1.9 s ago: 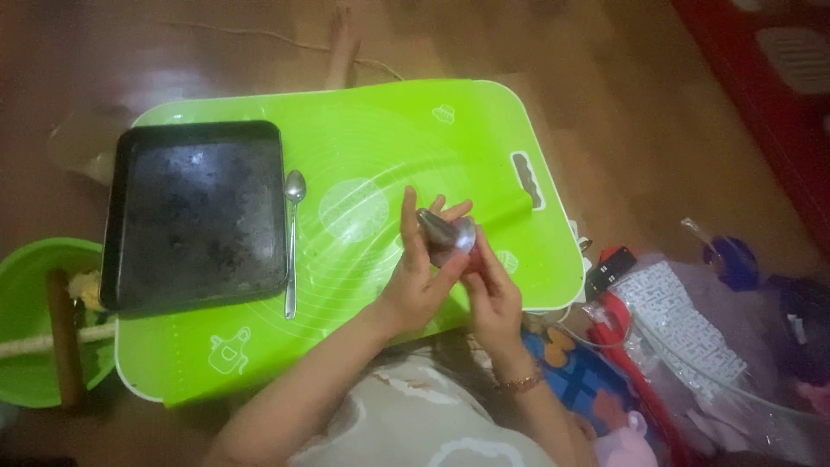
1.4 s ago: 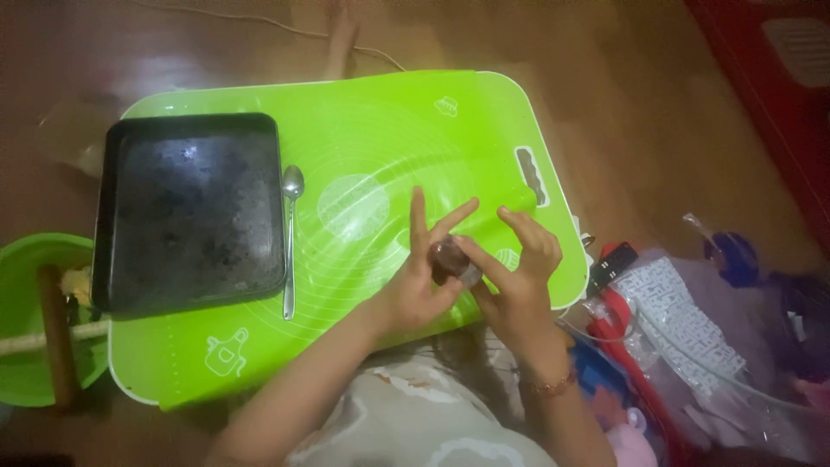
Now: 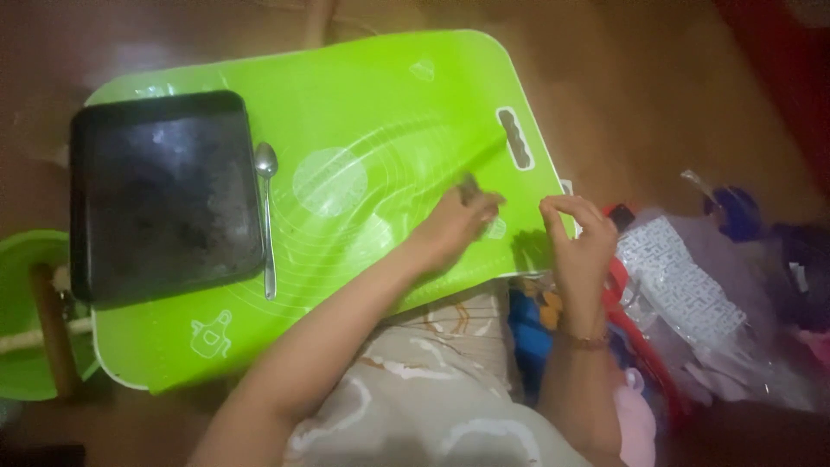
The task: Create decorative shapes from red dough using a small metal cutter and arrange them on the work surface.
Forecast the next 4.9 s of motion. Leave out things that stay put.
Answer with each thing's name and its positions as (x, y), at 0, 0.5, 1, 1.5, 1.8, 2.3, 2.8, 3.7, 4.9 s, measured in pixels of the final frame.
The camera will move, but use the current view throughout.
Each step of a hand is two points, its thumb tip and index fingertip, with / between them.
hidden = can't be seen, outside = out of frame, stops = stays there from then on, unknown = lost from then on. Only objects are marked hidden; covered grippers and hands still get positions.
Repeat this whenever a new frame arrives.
piping bag of red dough with metal nozzle: (475, 201) (440, 208) (460, 207) (458, 208) (458, 207) (459, 206) (474, 217) (487, 236) (494, 220)
left hand: (505, 197)/(495, 205) (452, 215)/(451, 183) (475, 206)/(466, 191) (476, 212)/(467, 187) (473, 210)/(467, 186) (466, 210)/(466, 186) (483, 228)/(483, 196) (484, 234)/(495, 219) (510, 230)/(510, 204)
right hand: (542, 204)/(544, 202) (455, 213)/(449, 177) (465, 224)/(452, 187) (458, 205)/(455, 182) (458, 195)/(450, 184) (465, 196)/(451, 198) (475, 209)/(463, 206) (486, 255)/(483, 193) (495, 241)/(500, 196)

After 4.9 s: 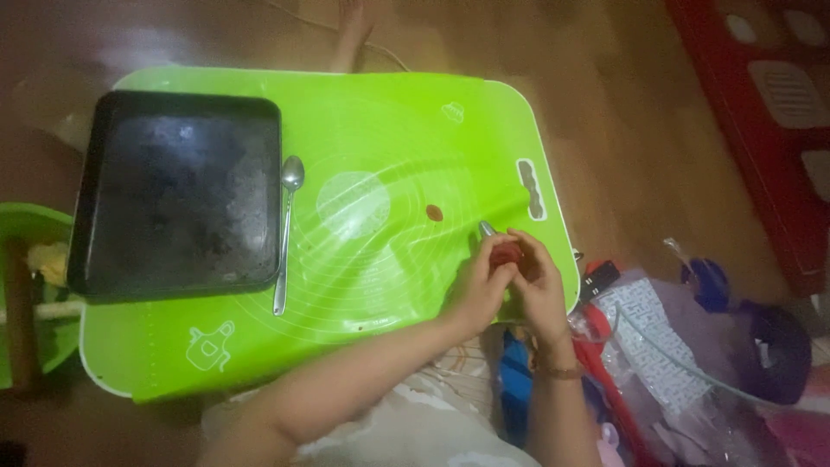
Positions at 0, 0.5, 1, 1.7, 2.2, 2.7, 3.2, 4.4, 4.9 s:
left hand: (518, 263)/(520, 239) (522, 271)/(516, 244) (516, 259)/(509, 221) (511, 264)/(509, 240) (527, 253)/(505, 229) (526, 255)/(510, 228) (533, 278)/(516, 245) (511, 268)/(491, 237) (508, 268)/(497, 237)
right hand: (499, 272)/(510, 230) (501, 276)/(499, 233) (499, 305)/(492, 288) (524, 297)/(524, 273) (500, 253)/(490, 219) (508, 257)/(494, 225) (507, 274)/(503, 250) (477, 252)/(477, 248) (489, 253)/(489, 253)

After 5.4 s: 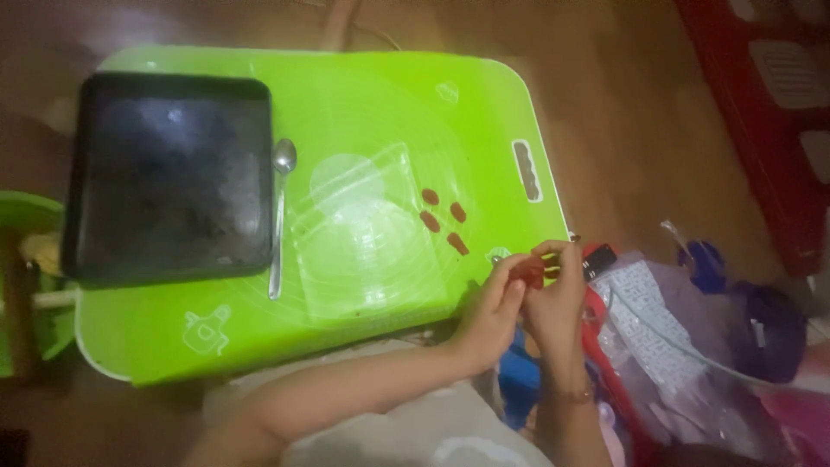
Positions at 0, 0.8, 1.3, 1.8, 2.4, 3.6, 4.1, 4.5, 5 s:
piping bag of red dough with metal nozzle: (524, 271) (419, 266) (435, 276) (471, 303) (465, 285) (489, 301) (483, 296) (489, 302) (477, 298)
left hand: (527, 282)/(538, 254) (399, 266)/(405, 242) (425, 261)/(454, 252) (470, 317)/(448, 243) (487, 300)/(472, 270) (486, 304)/(498, 284) (476, 285)/(494, 272) (502, 322)/(500, 288) (512, 332)/(493, 284)
right hand: (516, 276)/(536, 251) (431, 285)/(437, 239) (437, 314)/(433, 273) (469, 330)/(473, 276) (462, 300)/(474, 275) (482, 309)/(479, 280) (489, 317)/(494, 289) (499, 307)/(509, 281) (477, 310)/(477, 270)

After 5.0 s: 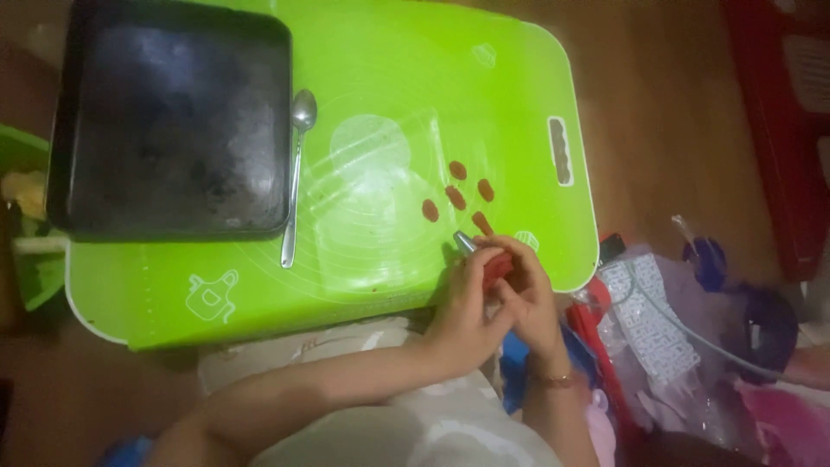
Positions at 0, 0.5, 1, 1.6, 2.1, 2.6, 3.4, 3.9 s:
piping bag of red dough with metal nozzle: (490, 265) (491, 260) (490, 260) (530, 282) (554, 269) (552, 277) (539, 257) (549, 282)
left hand: (522, 303)/(509, 252) (522, 283)/(501, 244) (522, 284)/(504, 243) (511, 270)/(527, 269) (571, 277)/(571, 258) (555, 275)/(566, 242) (575, 290)/(542, 250) (561, 301)/(564, 273)
right hand: (489, 278)/(492, 236) (487, 253)/(486, 250) (490, 252)/(488, 255) (542, 317)/(538, 256) (545, 296)/(584, 257) (532, 307)/(559, 251) (541, 270)/(538, 248) (543, 286)/(546, 272)

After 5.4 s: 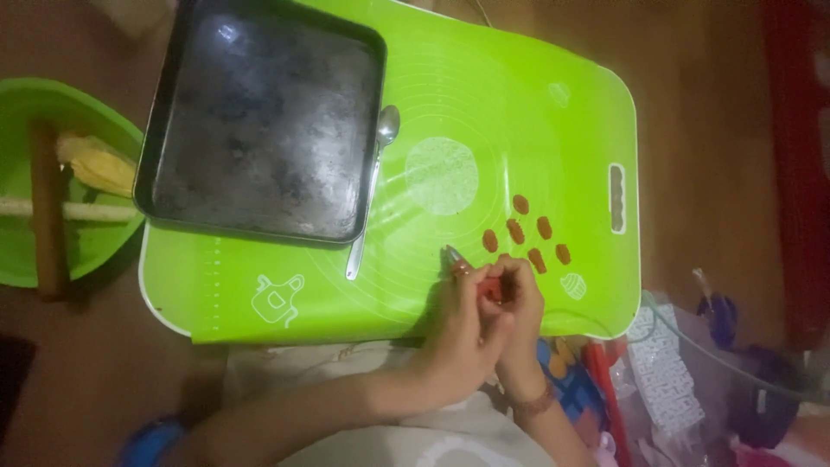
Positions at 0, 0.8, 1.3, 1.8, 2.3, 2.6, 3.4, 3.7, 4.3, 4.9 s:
piping bag of red dough with metal nozzle: (484, 283) (489, 276) (481, 321) (485, 320) (505, 317) (484, 303) (479, 293) (493, 283) (486, 285) (493, 292)
left hand: (512, 315)/(494, 272) (518, 299)/(504, 273) (494, 313)/(505, 308) (499, 285)/(515, 292) (529, 317)/(540, 301) (493, 288)/(508, 273) (481, 286)/(497, 269) (486, 277)/(502, 240) (486, 281)/(494, 260) (479, 272)/(497, 260)
right hand: (481, 287)/(491, 280) (495, 270)/(502, 281) (492, 322)/(486, 291) (483, 337)/(486, 299) (507, 318)/(516, 268) (472, 338)/(512, 273) (481, 311)/(486, 274) (485, 323)/(492, 281) (493, 327)/(509, 282) (474, 348)/(506, 310)

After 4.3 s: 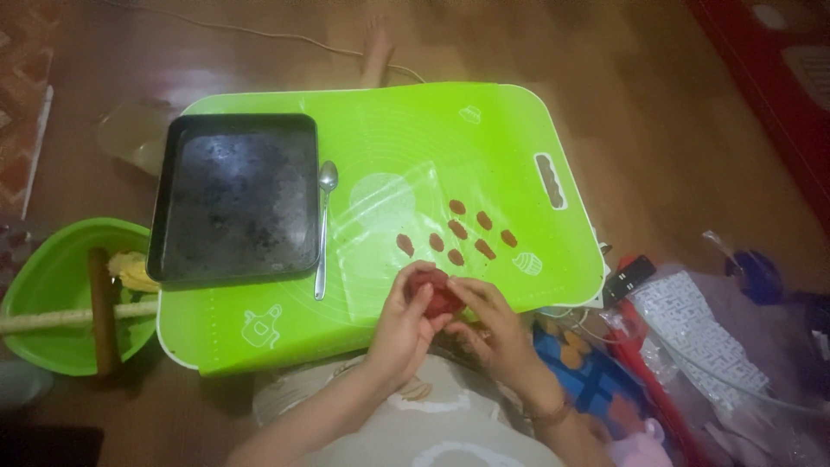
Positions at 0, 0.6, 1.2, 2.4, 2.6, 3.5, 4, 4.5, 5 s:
piping bag of red dough with metal nozzle: (433, 293) (435, 297) (442, 313) (445, 295) (451, 304) (340, 298) (344, 309) stops
left hand: (434, 291)/(439, 272) (427, 285)/(444, 272) (465, 314)/(473, 300) (452, 300)/(461, 285) (462, 308)/(471, 296) (345, 309)/(350, 290) (349, 314)/(353, 300) (349, 319)/(352, 302) (346, 319)/(347, 302)
right hand: (447, 328)/(446, 284) (426, 347)/(430, 303) (441, 318)/(434, 283) (455, 295)/(453, 292) (452, 307)/(451, 292) (514, 273)/(515, 254) (517, 275)/(514, 265) (516, 280)/(509, 274) (513, 281)/(508, 269)

